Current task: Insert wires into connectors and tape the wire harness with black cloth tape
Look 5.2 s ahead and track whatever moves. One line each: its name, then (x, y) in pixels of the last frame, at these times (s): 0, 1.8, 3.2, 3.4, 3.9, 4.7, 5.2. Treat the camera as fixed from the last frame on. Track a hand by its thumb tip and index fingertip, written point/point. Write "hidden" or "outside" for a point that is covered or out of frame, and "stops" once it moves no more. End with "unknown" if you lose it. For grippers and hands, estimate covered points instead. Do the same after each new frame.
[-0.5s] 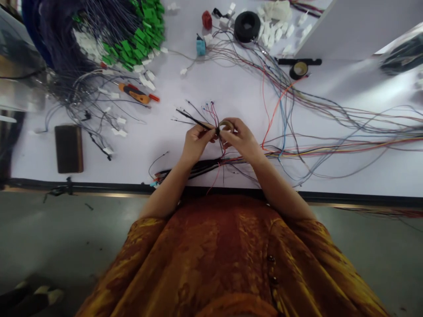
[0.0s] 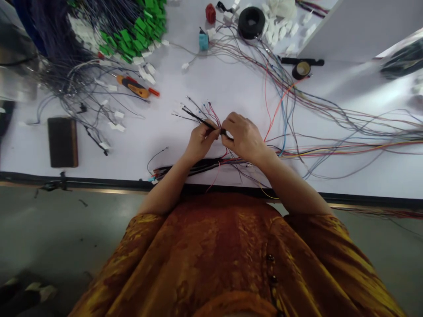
small black tape roll: (226, 133) (254, 112) stops
white multi-pin connector: hidden hidden (171, 185) (181, 182) (159, 159) (175, 157) (177, 144)
multicolored wire harness: (225, 155) (223, 153) (219, 188) (223, 162) (215, 162) (212, 161) (206, 167)
right hand: (224, 134)/(222, 134) (205, 135)/(201, 130) (205, 158)/(185, 147) (181, 155)/(185, 157) (183, 145)/(180, 149) (226, 166)/(228, 169) (201, 160)/(195, 151)

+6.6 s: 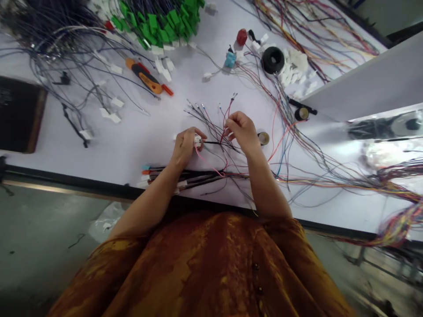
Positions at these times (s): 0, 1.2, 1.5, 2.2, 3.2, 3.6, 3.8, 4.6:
white multi-pin connector: (198, 141) (205, 142) hidden hidden (190, 129) (195, 131) (196, 132) (200, 132)
left hand: (194, 123)/(204, 139) (212, 140)/(212, 143) (217, 136)/(214, 142) (211, 133)/(206, 138) (182, 112)/(196, 121) (192, 120)/(199, 127) (190, 120)/(199, 127) (204, 130)/(203, 129)
right hand: (226, 122)/(228, 123) (221, 140)/(223, 142) (217, 143)/(219, 143) (234, 135)/(232, 136) (209, 139)/(210, 145) (206, 137)/(207, 144) (207, 137)/(209, 145) (210, 136)/(211, 145)

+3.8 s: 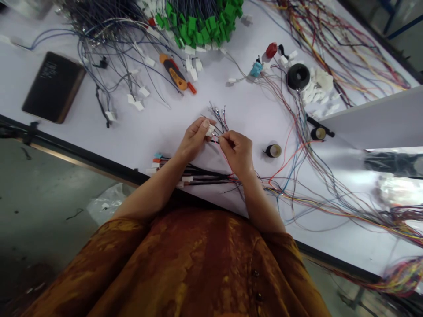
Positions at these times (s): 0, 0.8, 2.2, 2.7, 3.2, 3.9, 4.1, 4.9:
white multi-pin connector: (211, 131) (217, 132) (221, 137) (211, 132) (208, 127) (209, 121) (213, 124) (229, 149)
left hand: (209, 119)/(215, 128) (220, 130)/(219, 130) (218, 128)/(220, 134) (204, 116)/(211, 124) (202, 113)/(210, 117) (202, 108)/(208, 112) (210, 111)/(205, 102) (234, 175)/(233, 175)
right hand: (221, 138)/(221, 147) (224, 137)/(223, 146) (224, 142)/(223, 153) (257, 157)/(247, 155) (240, 189)/(238, 181) (278, 176)/(271, 169) (251, 188)/(243, 184) (245, 182)/(242, 180)

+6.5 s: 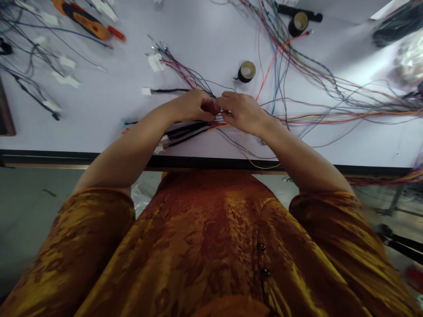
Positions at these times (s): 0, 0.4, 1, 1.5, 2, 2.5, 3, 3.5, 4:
white multi-pin connector: (156, 63) (156, 63) (156, 63) (156, 63) (156, 63) (156, 63) (156, 63) (156, 63) (160, 43)
multicolored wire harness: (217, 117) (217, 117) (218, 118) (211, 116) (210, 115) (213, 117) (211, 119) (214, 114) (211, 111)
left hand: (214, 120)/(211, 118) (214, 123)/(212, 122) (217, 118)/(216, 115) (208, 107)/(202, 106) (209, 101)/(204, 105) (213, 112)/(210, 95) (210, 107)/(209, 101) (217, 110)/(213, 111) (171, 68)/(173, 51)
right hand: (226, 114)/(217, 112) (220, 121)/(219, 118) (223, 123)/(221, 114) (250, 79)/(250, 88) (226, 100)/(221, 103) (217, 96)/(220, 107) (226, 105)/(229, 115) (230, 35)/(226, 61) (183, 13)/(192, 38)

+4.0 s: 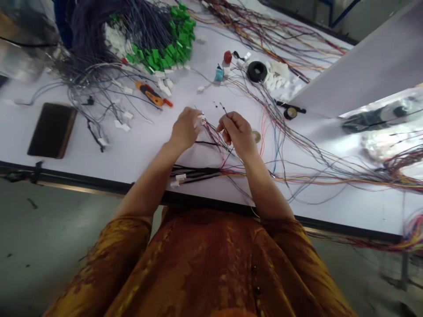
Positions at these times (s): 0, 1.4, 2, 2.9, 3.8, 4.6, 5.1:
white multi-pin connector: (200, 121) (191, 118) (192, 117) (193, 118) (195, 118) (200, 118) (204, 122)
left hand: (200, 129)/(204, 120) (193, 122)/(196, 120) (195, 123)/(198, 122) (194, 125)/(198, 123) (196, 126)/(199, 123) (200, 130)/(203, 126) (203, 132)/(205, 130)
right hand: (222, 115)/(223, 124) (211, 129)/(211, 132) (213, 130)/(212, 134) (209, 134)/(208, 137) (211, 132)/(209, 138) (206, 135)/(207, 143) (209, 135)/(210, 143)

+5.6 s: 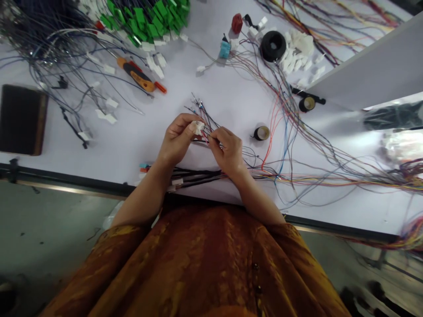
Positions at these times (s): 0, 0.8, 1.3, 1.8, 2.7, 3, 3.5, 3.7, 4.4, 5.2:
white multi-pin connector: (198, 129) (192, 125) (184, 130) (188, 129) (189, 128) (189, 128) (193, 126) stops
left hand: (195, 125)/(200, 123) (186, 119)/(195, 117) (177, 107)/(190, 124) (176, 104)/(193, 122) (188, 117)/(193, 121) (188, 116)/(193, 121) (188, 111)/(196, 117) (188, 110)/(198, 118) stops
right hand: (209, 136)/(210, 145) (207, 135)/(210, 140) (241, 140)/(240, 143) (246, 140)/(241, 137) (242, 156)/(240, 156) (233, 159)/(228, 156) (230, 142)/(231, 147) (216, 143)/(218, 147) (232, 125)/(231, 133) (219, 140)/(219, 144)

